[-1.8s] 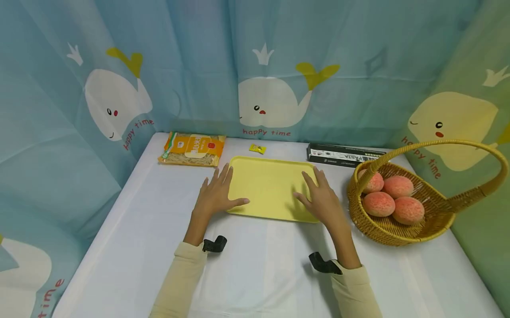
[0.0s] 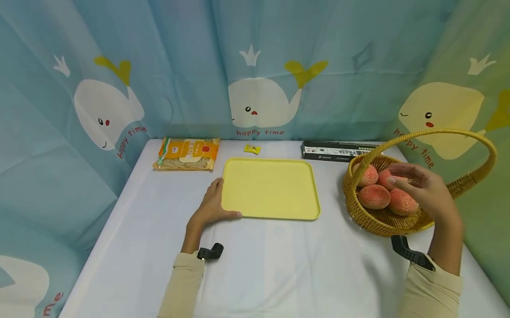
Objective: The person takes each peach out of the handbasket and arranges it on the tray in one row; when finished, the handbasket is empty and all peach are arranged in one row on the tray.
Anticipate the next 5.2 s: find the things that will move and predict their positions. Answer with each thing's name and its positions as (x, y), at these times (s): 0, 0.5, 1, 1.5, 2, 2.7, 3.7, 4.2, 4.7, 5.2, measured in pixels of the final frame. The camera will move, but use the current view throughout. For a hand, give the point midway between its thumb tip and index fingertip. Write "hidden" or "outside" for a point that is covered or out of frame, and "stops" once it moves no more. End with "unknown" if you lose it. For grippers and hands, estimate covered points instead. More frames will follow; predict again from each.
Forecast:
pink peach: (403, 201) (403, 201) (403, 201) (403, 201) (403, 201) (403, 200) (407, 200) (412, 193) (415, 190) (409, 198)
right hand: (402, 176) (416, 180) (420, 185) (414, 191) (411, 194) (405, 201) (414, 201) (417, 191) (419, 187) (413, 194)

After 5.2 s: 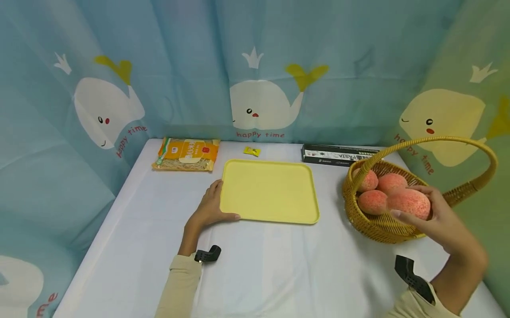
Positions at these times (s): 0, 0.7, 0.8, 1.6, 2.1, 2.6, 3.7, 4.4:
pink peach: (409, 205) (356, 205) (344, 201) (301, 179) (282, 174) (264, 174) (237, 173) (235, 171)
right hand: (412, 201) (357, 205) (346, 202) (305, 177) (288, 172) (271, 171) (244, 170) (242, 170)

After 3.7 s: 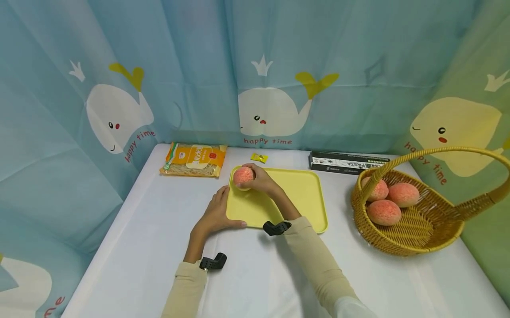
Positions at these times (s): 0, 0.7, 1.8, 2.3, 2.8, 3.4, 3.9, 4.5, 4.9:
right hand: (250, 176) (249, 176) (248, 176) (251, 175) (258, 171) (270, 164) (297, 180) (360, 203) (404, 200)

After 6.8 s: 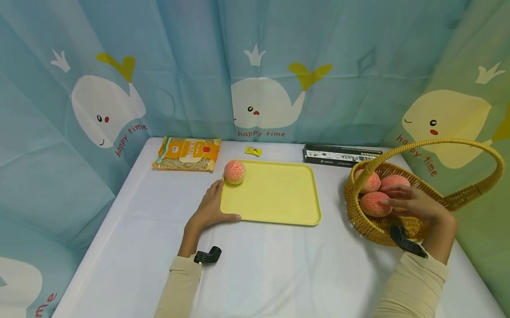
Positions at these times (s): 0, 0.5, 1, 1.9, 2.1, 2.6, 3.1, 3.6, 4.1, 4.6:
pink peach: (376, 204) (376, 204) (376, 204) (379, 204) (383, 205) (387, 203) (395, 194) (395, 195) (394, 197) (385, 200)
right hand: (396, 195) (391, 198) (386, 199) (389, 200) (392, 200) (397, 198) (401, 191) (401, 192) (400, 192) (393, 195)

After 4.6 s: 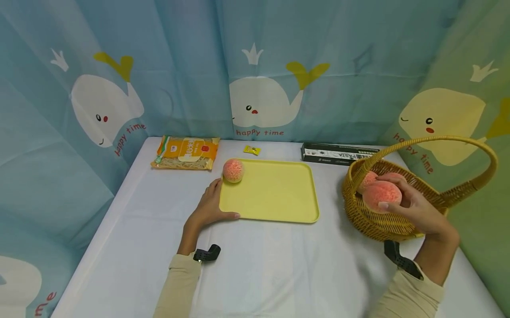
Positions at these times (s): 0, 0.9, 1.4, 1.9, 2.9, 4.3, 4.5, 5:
pink peach: (382, 197) (362, 195) (338, 191) (310, 183) (268, 178) (256, 171) stops
right hand: (390, 192) (367, 194) (345, 190) (318, 182) (277, 175) (266, 168) stops

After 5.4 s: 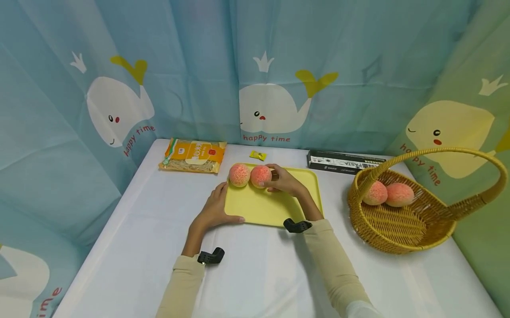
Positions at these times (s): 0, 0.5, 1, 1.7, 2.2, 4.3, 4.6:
right hand: (272, 175) (274, 174) (280, 168) (295, 171) (323, 189) (420, 191) (414, 189)

